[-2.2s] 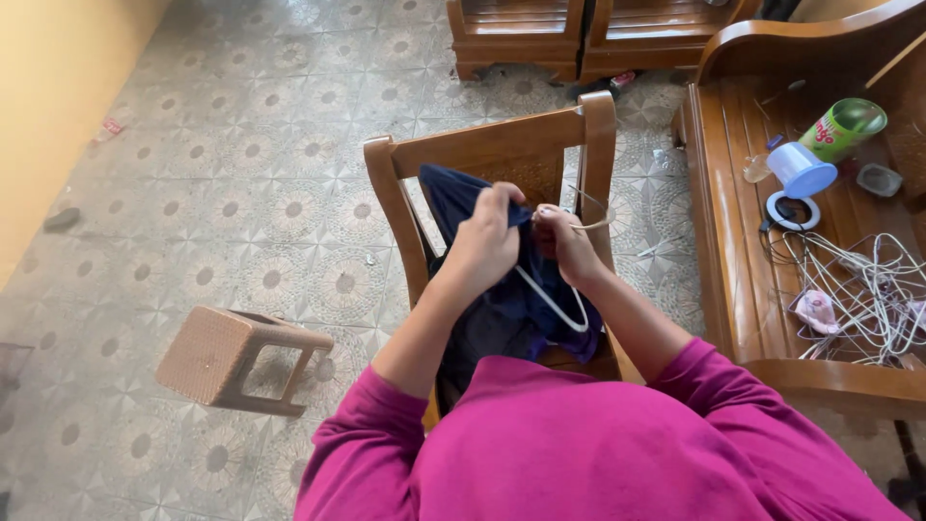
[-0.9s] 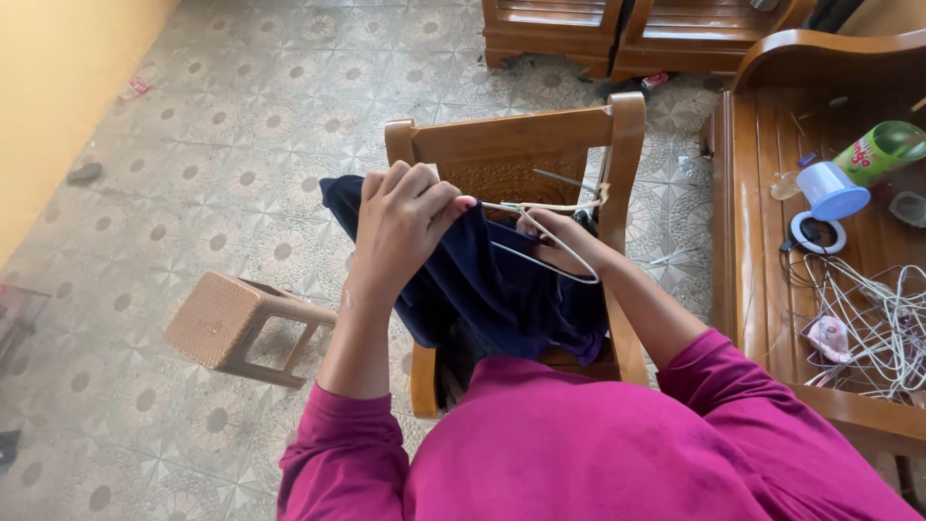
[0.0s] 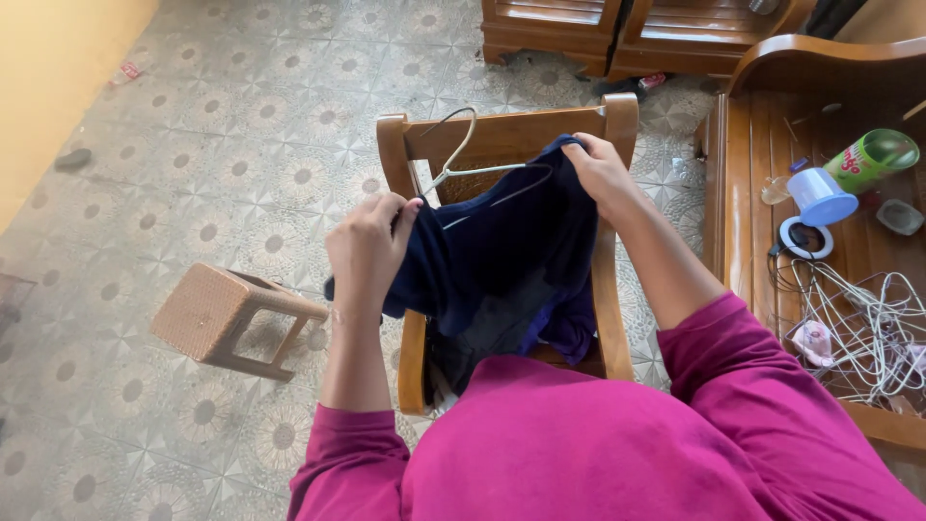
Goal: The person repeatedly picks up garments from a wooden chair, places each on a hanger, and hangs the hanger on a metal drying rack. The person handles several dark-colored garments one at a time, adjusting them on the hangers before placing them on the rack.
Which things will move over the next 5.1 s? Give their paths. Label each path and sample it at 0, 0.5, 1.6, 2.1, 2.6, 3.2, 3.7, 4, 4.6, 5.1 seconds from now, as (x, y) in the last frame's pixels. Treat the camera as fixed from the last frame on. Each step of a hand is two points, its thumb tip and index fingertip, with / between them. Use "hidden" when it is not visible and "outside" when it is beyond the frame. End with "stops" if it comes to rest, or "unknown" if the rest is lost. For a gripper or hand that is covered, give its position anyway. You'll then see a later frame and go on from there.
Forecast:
navy blue shirt: (485, 246) (495, 257) (534, 236) (533, 271) (512, 273) (515, 246) (529, 269) (530, 280) (529, 286) (536, 296)
white wire hanger: (446, 177) (464, 196) (477, 201) (485, 204) (473, 205) (552, 155) (521, 181) (510, 191) (511, 222) (517, 242)
left hand: (421, 205)/(406, 214) (442, 224)/(428, 236) (451, 221)/(448, 237) (447, 221)/(442, 223) (429, 229)/(426, 231) (380, 242)/(374, 240) (431, 247)/(429, 252) (441, 245)/(433, 249) (437, 261)/(434, 269) (438, 293)/(443, 287)
right hand: (559, 140)/(559, 158) (570, 123)/(569, 134) (505, 266)/(507, 257) (599, 197)/(595, 189) (614, 211)/(612, 177) (646, 174)/(636, 168) (635, 182)/(626, 176) (625, 197)/(617, 192) (637, 216)/(623, 212) (630, 217)/(621, 228)

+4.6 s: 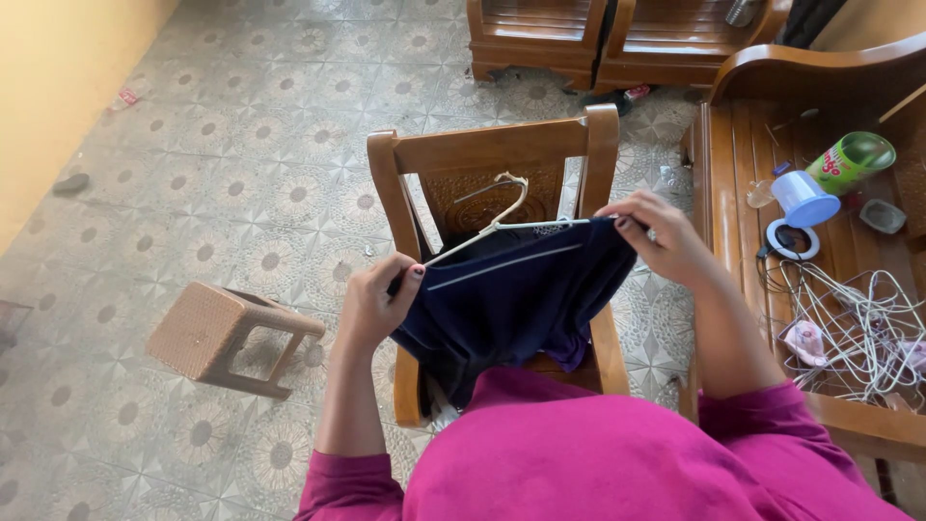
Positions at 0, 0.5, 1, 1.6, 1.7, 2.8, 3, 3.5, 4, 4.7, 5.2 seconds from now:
navy blue shirt: (514, 289) (523, 300) (498, 337) outside outside outside outside outside outside hidden hidden
white wire hanger: (495, 227) (502, 248) (468, 294) outside outside outside outside hidden hidden hidden hidden
left hand: (423, 267)/(421, 275) (425, 299)/(431, 294) (395, 369)/(399, 370) outside outside outside outside outside unknown
right hand: (616, 218)/(602, 214) (611, 220)/(603, 232) (563, 247)/(557, 255) (435, 395)/(427, 401) (411, 463)/(404, 471) outside outside outside outside outside unknown

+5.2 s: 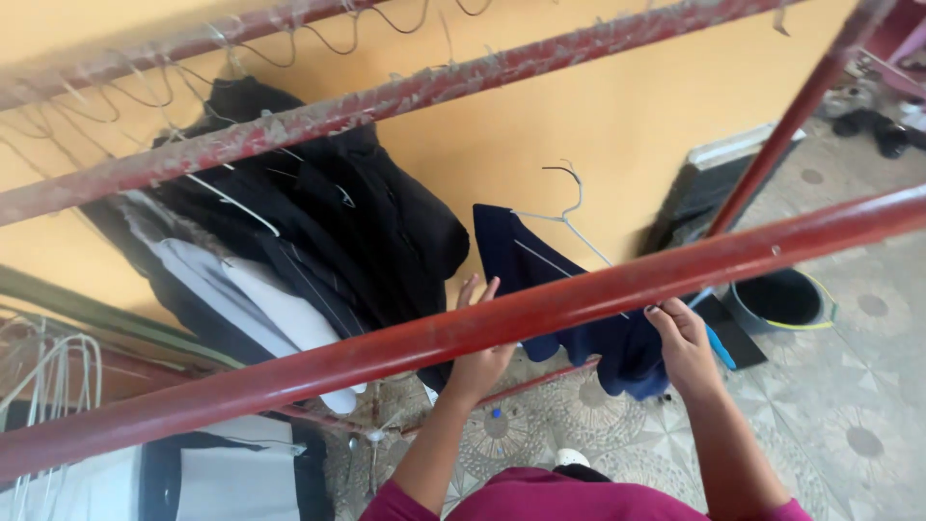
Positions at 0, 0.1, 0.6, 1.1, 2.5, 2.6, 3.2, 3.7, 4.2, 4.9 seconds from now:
navy blue shirt: (572, 289) (557, 275) (484, 232) (441, 207) (466, 315) stops
white wire hanger: (564, 219) (547, 204) (462, 133) (371, 79) (370, 120) (370, 120) hidden hidden hidden hidden
left hand: (519, 326)/(501, 283) (524, 321)/(509, 279) (547, 276)/(516, 228) (514, 218)/(466, 181) (470, 293)/(417, 256) (465, 319)/(390, 284) outside outside outside outside
right hand: (647, 303)/(637, 304) (633, 289)/(623, 292) (539, 215)/(530, 223) (470, 176)/(461, 183) (407, 254)/(390, 221) (381, 280)/(370, 256) (132, 508)/outside outside outside outside

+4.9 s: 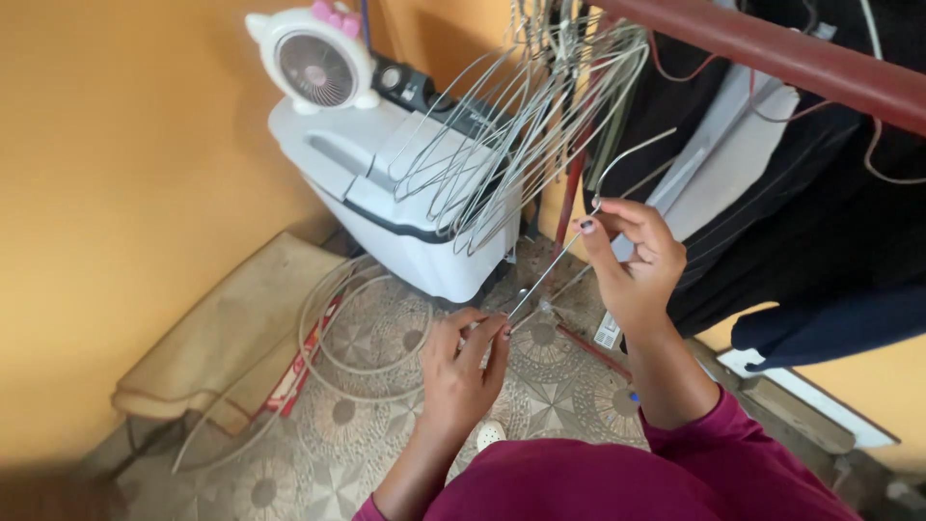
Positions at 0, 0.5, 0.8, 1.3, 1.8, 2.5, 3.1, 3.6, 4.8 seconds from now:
thin silver wire hanger: (590, 220) (496, 334) (392, 415) outside outside outside outside outside outside
left hand: (501, 330)/(505, 318) (458, 425)/(469, 417) (380, 514)/(390, 510) outside outside outside outside outside outside
right hand: (588, 222)/(604, 205) (483, 342)/(490, 329) (382, 430)/(386, 413) outside outside outside outside outside outside

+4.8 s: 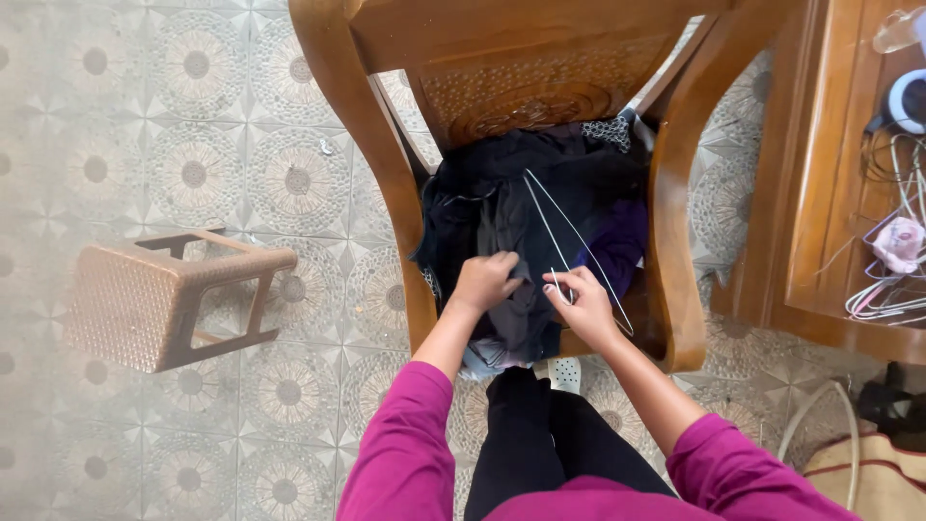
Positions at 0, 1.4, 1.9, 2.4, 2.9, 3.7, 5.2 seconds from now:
thin silver wire hanger: (567, 268) outside outside (877, 336) (769, 364) (830, 490) outside
dark gray shirt: (509, 253) (666, 446) (610, 419) (654, 447) (613, 394) (719, 493) outside
left hand: (521, 282)/(515, 265) (645, 423)/(732, 367) (617, 385)/(713, 307) (619, 440)/(716, 375) (545, 392)/(619, 324) (642, 497)/(696, 433) outside
right hand: (547, 287)/(545, 276) outside outside outside (886, 351)/(843, 344) (874, 491)/(819, 482) (682, 459)/(655, 462)

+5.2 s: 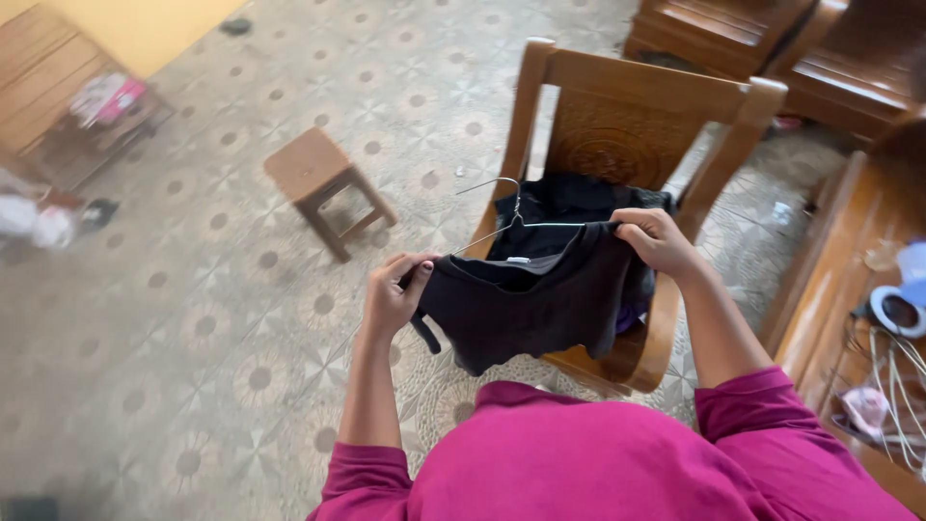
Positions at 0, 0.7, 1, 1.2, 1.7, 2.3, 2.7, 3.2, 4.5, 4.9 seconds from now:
thin silver wire hanger: (518, 223) (292, 407) outside outside outside outside outside outside outside hidden
dark gray shirt: (528, 304) (319, 459) outside outside outside outside outside outside outside outside
left hand: (432, 261)/(440, 259) outside outside outside outside outside outside outside outside unknown
right hand: (619, 234)/(604, 233) (399, 323)/(394, 330) (297, 407)/(301, 413) (230, 473)/(239, 478) outside outside outside outside outside outside

